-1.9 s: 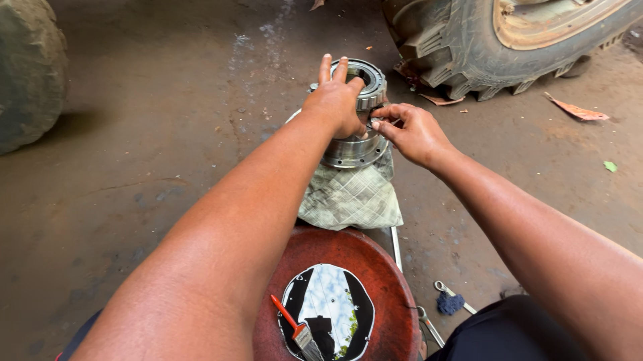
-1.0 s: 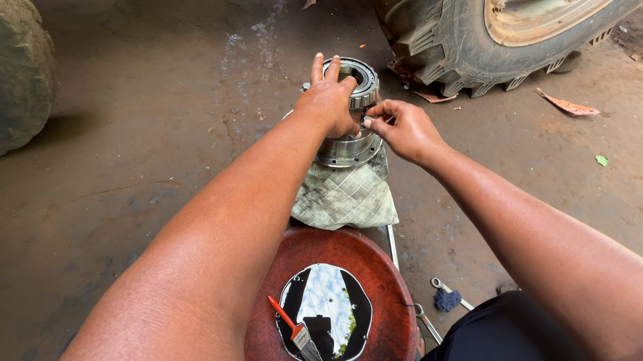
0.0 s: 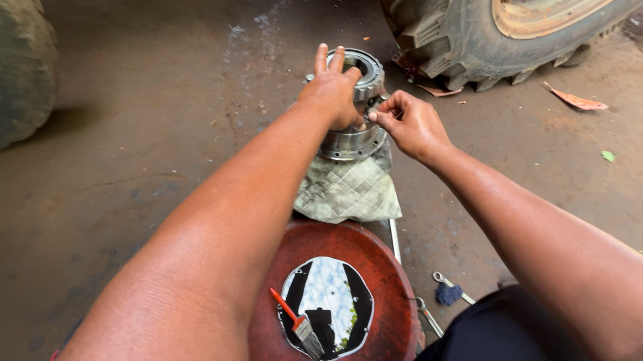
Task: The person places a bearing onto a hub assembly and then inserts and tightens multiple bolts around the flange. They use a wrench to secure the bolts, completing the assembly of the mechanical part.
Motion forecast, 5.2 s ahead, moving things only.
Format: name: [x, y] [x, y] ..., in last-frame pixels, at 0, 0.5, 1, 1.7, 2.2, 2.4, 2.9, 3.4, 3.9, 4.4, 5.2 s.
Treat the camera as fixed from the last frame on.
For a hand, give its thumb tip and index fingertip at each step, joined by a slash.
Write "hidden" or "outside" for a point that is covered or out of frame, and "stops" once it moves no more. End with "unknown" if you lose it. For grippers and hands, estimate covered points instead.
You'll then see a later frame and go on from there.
right hand: [372, 117]/[385, 116] [366, 113]/[386, 116] [369, 113]/[374, 110] [369, 115]/[378, 109] [367, 116]/[382, 112] [368, 116]/[379, 108] [365, 116]/[376, 110] [368, 116]/[375, 108] [370, 116]/[373, 110] [366, 115]/[380, 101] [371, 116]/[372, 112]

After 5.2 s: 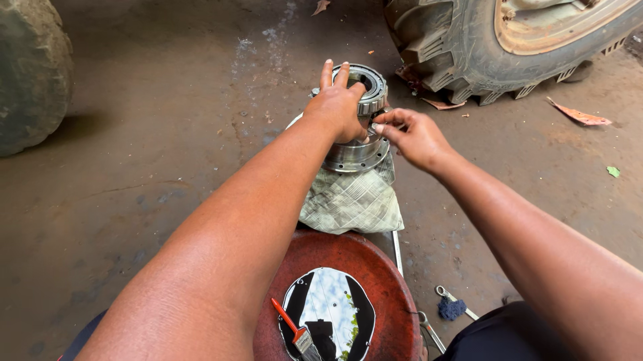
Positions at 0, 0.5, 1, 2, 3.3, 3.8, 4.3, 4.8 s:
steel hex bolt: hidden hidden hidden [390, 110] [399, 126] [394, 124] [388, 121] [381, 119]
left hand: [363, 144]/[362, 91] [363, 145]/[360, 91] [362, 145]/[359, 93] [366, 145]/[363, 95] [370, 154]/[370, 107] [386, 152]/[386, 107] [378, 152]/[376, 110] [363, 149]/[360, 100]
right hand: [375, 130]/[376, 126] [372, 128]/[385, 130] [376, 133]/[377, 127] [387, 108]/[389, 97] [399, 126]/[395, 121] unknown

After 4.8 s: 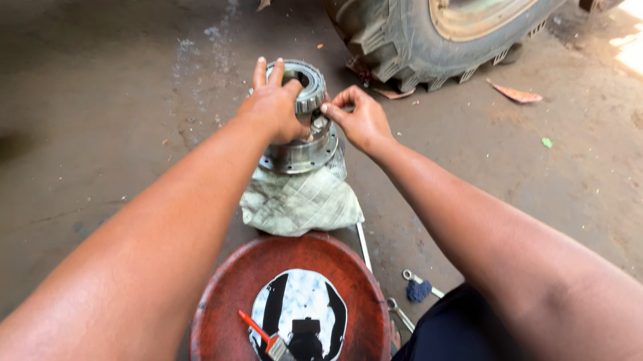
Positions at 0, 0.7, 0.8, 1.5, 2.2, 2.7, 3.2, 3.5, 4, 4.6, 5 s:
steel hex bolt: [325, 108] [335, 105] [334, 105] [340, 100] [331, 105] [333, 104] [330, 104] stops

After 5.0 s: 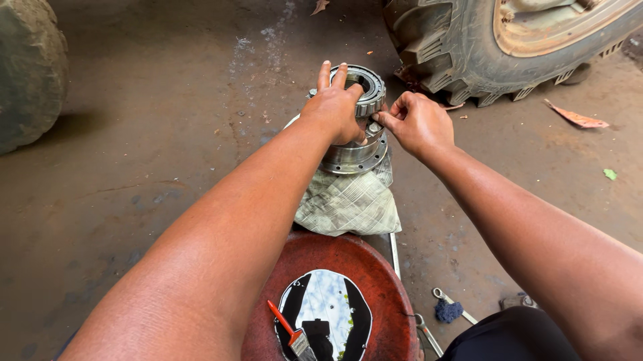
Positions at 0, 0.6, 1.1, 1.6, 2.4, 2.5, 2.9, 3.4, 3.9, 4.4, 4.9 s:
long silver ring wrench: [395, 255] [395, 255] [395, 255] [395, 255] [395, 255] [395, 255] [395, 255] [395, 255] [395, 255] [444, 240] [443, 263]
steel hex bolt: [380, 116] [387, 115] [387, 119] [385, 116] [382, 118] [380, 118] [382, 118] [387, 117] [399, 99] stops
steel hex bolt: hidden hidden hidden [319, 116] [318, 118] [315, 117] [317, 118] [318, 115] [322, 114] [321, 99] [324, 101]
left hand: [360, 145]/[359, 92] [361, 146]/[360, 94] [360, 130]/[316, 70] [327, 120]/[310, 110] [323, 119]/[310, 115] [323, 120]/[310, 116] [324, 119]/[310, 115] [324, 119]/[309, 116] [327, 121]/[314, 117] [327, 101]/[317, 98] [329, 104]/[318, 104]
right hand: [380, 119]/[397, 116] [378, 118]/[390, 111] [382, 123]/[393, 117] [381, 120]/[396, 116] [380, 121]/[394, 119] [380, 122]/[396, 119] [380, 121]/[397, 121] [384, 122]/[392, 114] [415, 152]/[428, 147] [434, 232]/[446, 228] [438, 270]/[446, 270]

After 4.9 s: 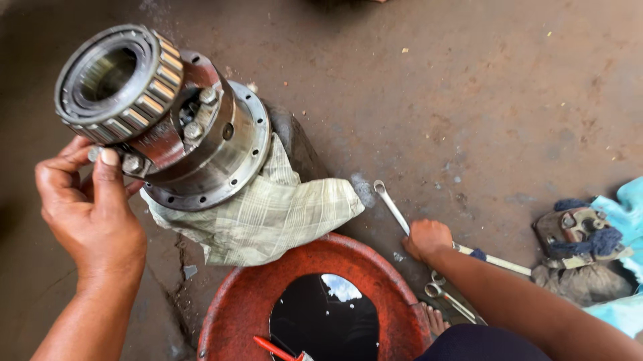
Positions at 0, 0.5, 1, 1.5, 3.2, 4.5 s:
long silver ring wrench: [408, 231] [482, 221] [297, 225] [214, 188] hidden [158, 262]
steel hex bolt: [96, 153] [176, 173] [227, 186] [165, 161] hidden [148, 133]
left hand: [107, 155]/[94, 160] [180, 180]/[163, 162] [225, 185]/[236, 191] [160, 161]/[168, 178] [111, 197]/[156, 194] [147, 132]/[144, 143]
right hand: [405, 240]/[415, 234] [464, 211]/[434, 207] [321, 220]/[305, 186] [210, 171]/[230, 179] [160, 18]/[89, 146] [152, 202]/[141, 220]

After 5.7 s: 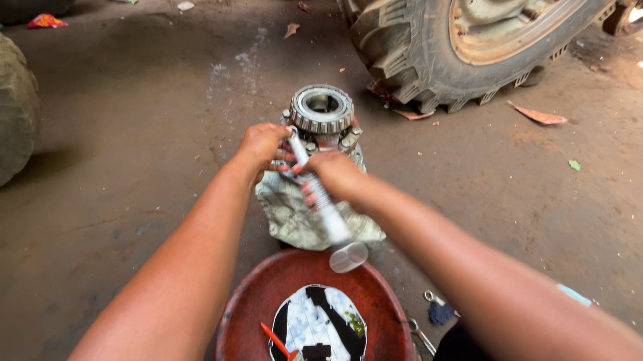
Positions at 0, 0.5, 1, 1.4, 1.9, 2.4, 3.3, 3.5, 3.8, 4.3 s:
long silver ring wrench: [318, 193] [278, 208] [341, 163] [279, 209] [339, 164] [258, 188] [257, 200] [303, 202] [338, 167] [268, 200]
right hand: [300, 169]/[296, 177] [295, 168]/[282, 171] [324, 150]/[315, 162] [289, 165]/[273, 179] [327, 148]/[320, 163] [264, 170]/[255, 176] [264, 170]/[260, 169] [296, 164]/[286, 172] [318, 146]/[312, 159] [281, 166]/[271, 171]

